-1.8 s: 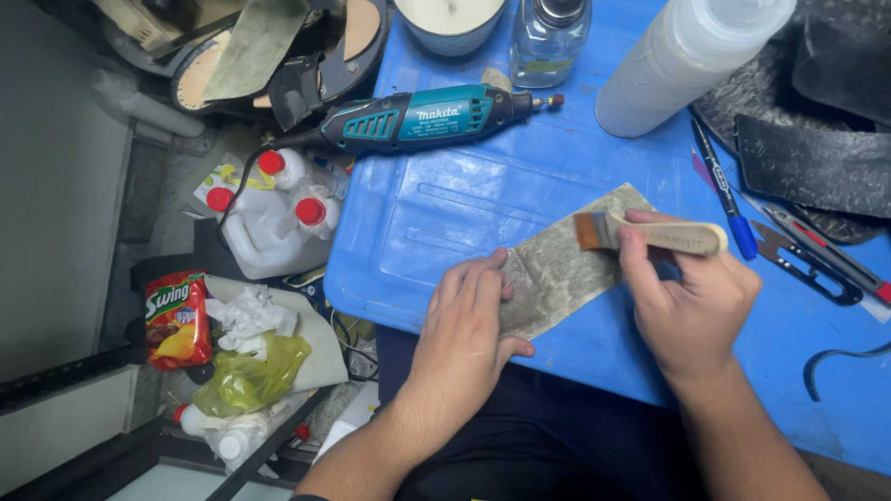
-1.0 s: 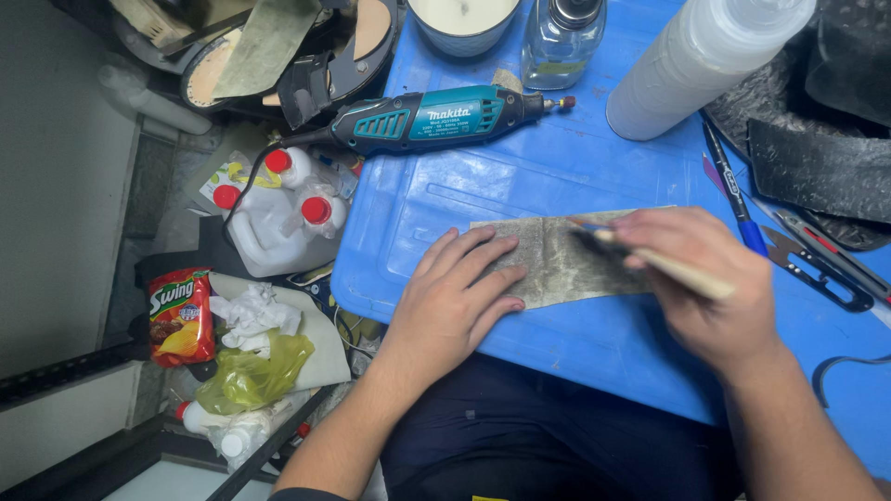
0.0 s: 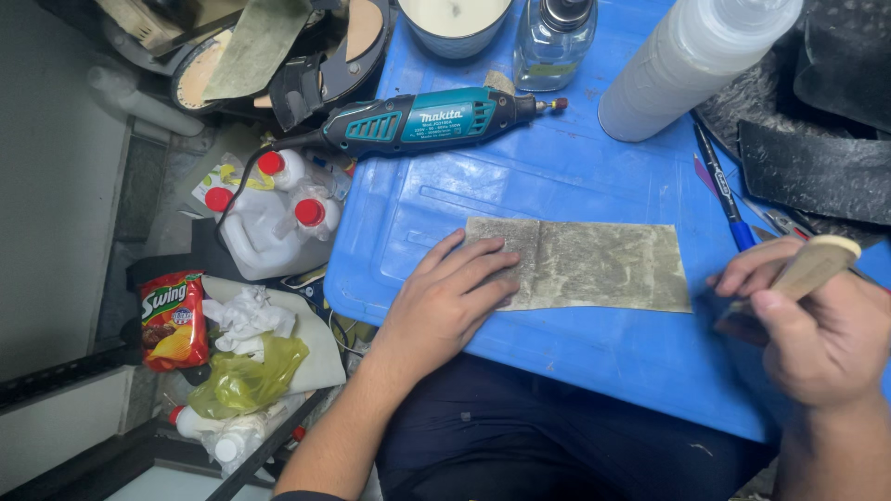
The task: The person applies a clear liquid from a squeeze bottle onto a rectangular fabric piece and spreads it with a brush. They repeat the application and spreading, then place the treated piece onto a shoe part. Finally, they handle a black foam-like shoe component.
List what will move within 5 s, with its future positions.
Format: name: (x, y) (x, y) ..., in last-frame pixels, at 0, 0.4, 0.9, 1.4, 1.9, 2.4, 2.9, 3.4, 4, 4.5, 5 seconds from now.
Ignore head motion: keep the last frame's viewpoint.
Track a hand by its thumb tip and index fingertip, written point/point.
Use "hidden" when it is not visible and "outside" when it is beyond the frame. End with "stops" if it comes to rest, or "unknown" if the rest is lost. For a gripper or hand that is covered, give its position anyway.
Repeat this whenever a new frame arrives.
wooden-handled flat brush: (788, 284) (672, 248) (677, 262) (701, 271) (669, 283) (660, 276) (656, 278) (659, 278) (657, 278) (664, 282) (665, 281)
left hand: (503, 305)/(512, 286) (612, 370)/(580, 249) (599, 350)/(540, 225) (618, 333)/(535, 213) (620, 369)/(586, 221) (471, 188)/(551, 191) (556, 174)/(578, 160) (575, 185)/(588, 156) (525, 188)/(543, 155) (544, 201)/(561, 174) (604, 183)/(624, 134)
right hand: (745, 286)/(735, 286) (657, 263)/(658, 237) (648, 280)/(662, 239) (682, 268)/(675, 239) (627, 327)/(646, 227) (624, 322)/(641, 229) (617, 325)/(629, 234) (623, 324)/(633, 236) (623, 325)/(636, 236) (626, 325)/(639, 233) (631, 319)/(642, 232)

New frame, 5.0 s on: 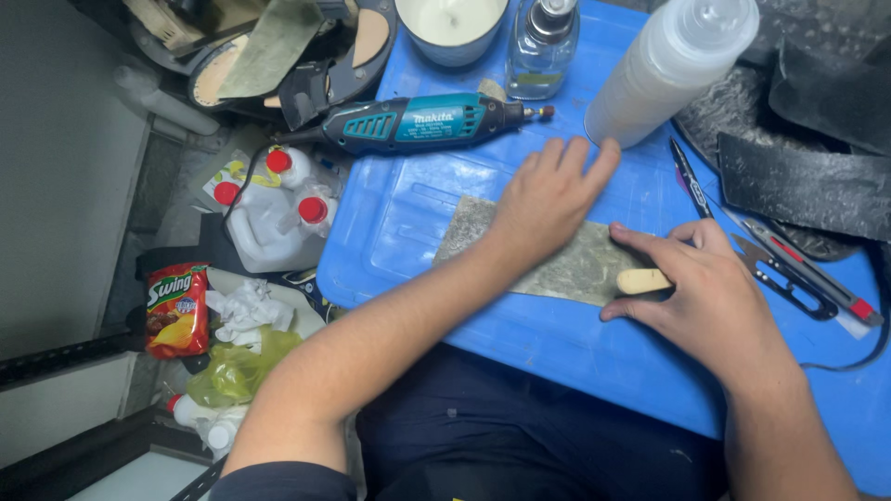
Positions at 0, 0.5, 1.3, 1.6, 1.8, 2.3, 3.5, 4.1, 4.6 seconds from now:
wooden-handled flat brush: (639, 281) (639, 283) (639, 286) (637, 282) (637, 281) (644, 283) (690, 254) stops
olive-gray rectangular fabric piece: (560, 264) (564, 262) (563, 263) (552, 252) (564, 257) (553, 249) (501, 338) (509, 334) (510, 335)
left hand: (586, 185)/(605, 139) (572, 211)/(596, 177) (589, 227)/(617, 191) (541, 227)/(558, 155) (584, 223)/(626, 172) (511, 193)/(537, 157) (487, 318)/(480, 280) (537, 410)/(496, 346) (511, 378)/(505, 336)
right hand: (605, 317)/(618, 232) (607, 316)/(622, 231) (606, 316)/(620, 235) (606, 316)/(619, 230) (603, 315)/(620, 231) (615, 311)/(621, 235) (562, 315)/(603, 245) (537, 312)/(539, 264) (556, 291)/(553, 257)

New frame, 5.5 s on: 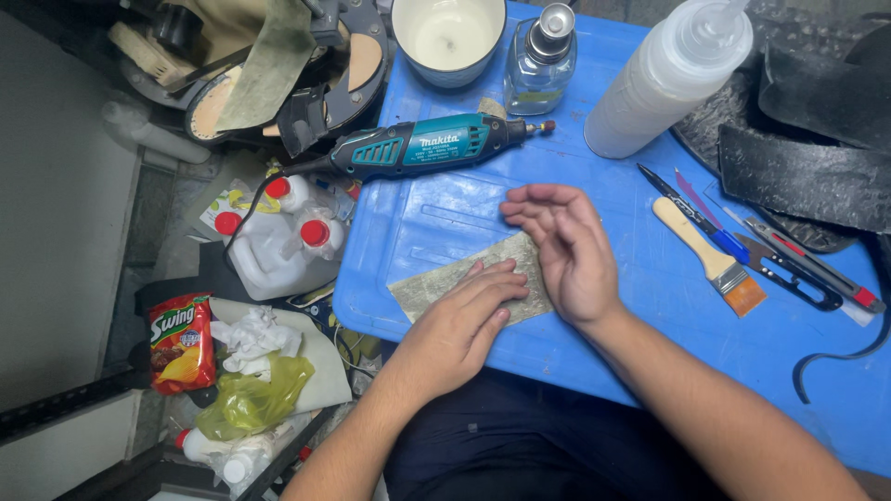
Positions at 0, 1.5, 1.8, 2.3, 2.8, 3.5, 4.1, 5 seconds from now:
olive-gray rectangular fabric piece: (480, 280) (505, 283) (513, 279) (502, 283) (503, 283) (496, 291) (503, 290) (512, 284)
left hand: (505, 313)/(526, 290) (461, 284)/(460, 287) (461, 285)/(458, 290) (472, 291)/(466, 294) (459, 285)/(462, 290) (501, 226)/(530, 232) (568, 196)/(570, 194) (590, 259)/(604, 236)
right hand: (581, 204)/(553, 180) (537, 209)/(536, 244) (606, 181)/(601, 226) (533, 204)/(537, 239) (534, 212)/(533, 250) (631, 250)/(618, 274) (625, 256)/(617, 276) (628, 259)/(617, 278)

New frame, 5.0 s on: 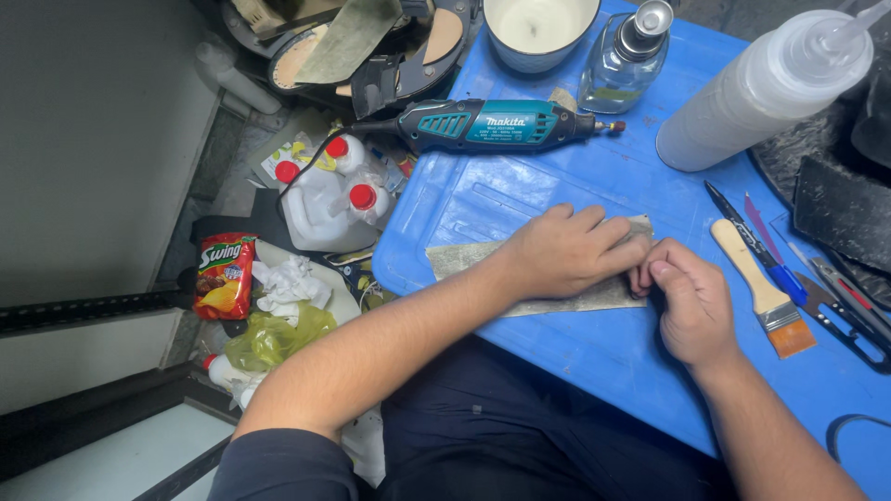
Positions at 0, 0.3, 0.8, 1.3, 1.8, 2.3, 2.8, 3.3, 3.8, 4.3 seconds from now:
olive-gray rectangular fabric piece: (536, 271) (527, 265) (544, 269) (552, 263) (535, 262) (526, 262) (523, 271) (539, 279) (646, 296) (734, 317)
left hand: (620, 261)/(639, 239) (627, 253)/(643, 211) (550, 216)/(569, 178) (520, 242)/(526, 223) (519, 240)/(516, 223) (508, 231)/(506, 218) (475, 222)/(470, 210) (452, 274)/(441, 223) (597, 334)/(626, 227) (658, 341)/(703, 243)
right hand: (659, 268)/(644, 286) (668, 279)/(647, 295) (659, 280)/(643, 294) (643, 273)/(639, 286) (580, 189)/(577, 224) (549, 221)/(546, 251) (551, 334)/(568, 220) (562, 331)/(580, 227) (669, 351)/(688, 263) (746, 376)/(796, 271)

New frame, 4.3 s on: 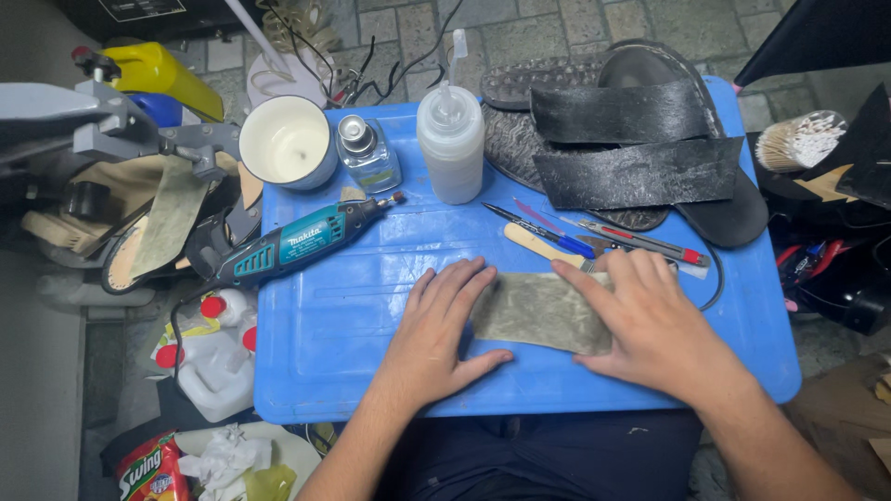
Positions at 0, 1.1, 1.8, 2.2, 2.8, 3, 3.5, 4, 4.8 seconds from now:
olive-gray rectangular fabric piece: (543, 312) (641, 267) (655, 246) (525, 365) (166, 309) (157, 228) (243, 192) (264, 188) (249, 269)
left hand: (504, 358)/(487, 270) (272, 326)/(270, 319) (310, 367)/(265, 339) (497, 451)/(461, 338) (182, 375)/(134, 343) (177, 287)/(128, 268) (254, 227)/(206, 201) (270, 218)/(213, 173) (210, 347)/(230, 345)
right hand: (585, 350)/(560, 259) (678, 332)/(709, 271) (669, 320)/(684, 267) unknown

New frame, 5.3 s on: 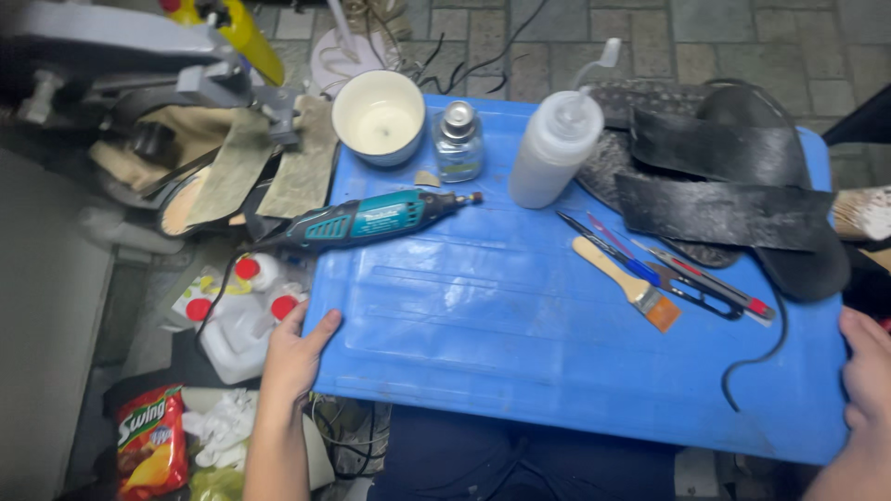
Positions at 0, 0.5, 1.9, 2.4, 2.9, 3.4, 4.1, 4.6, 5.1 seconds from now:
black foam strip: (724, 213) (724, 213) (752, 208) (724, 258) (204, 334) (190, 181) (174, 184) (136, 237) (136, 237)
black foam strip: (717, 149) (717, 149) hidden hidden (624, 362) (455, 412) (448, 405) (380, 372) (297, 373)
left hand: (336, 312)/(330, 299) (337, 307)/(334, 291) (741, 271)/(754, 195) (740, 313)/(762, 228) (233, 387)/(149, 367) (225, 206)/(158, 194) (206, 198)/(147, 189) (341, 492)/(263, 412) (210, 469)/(185, 436)

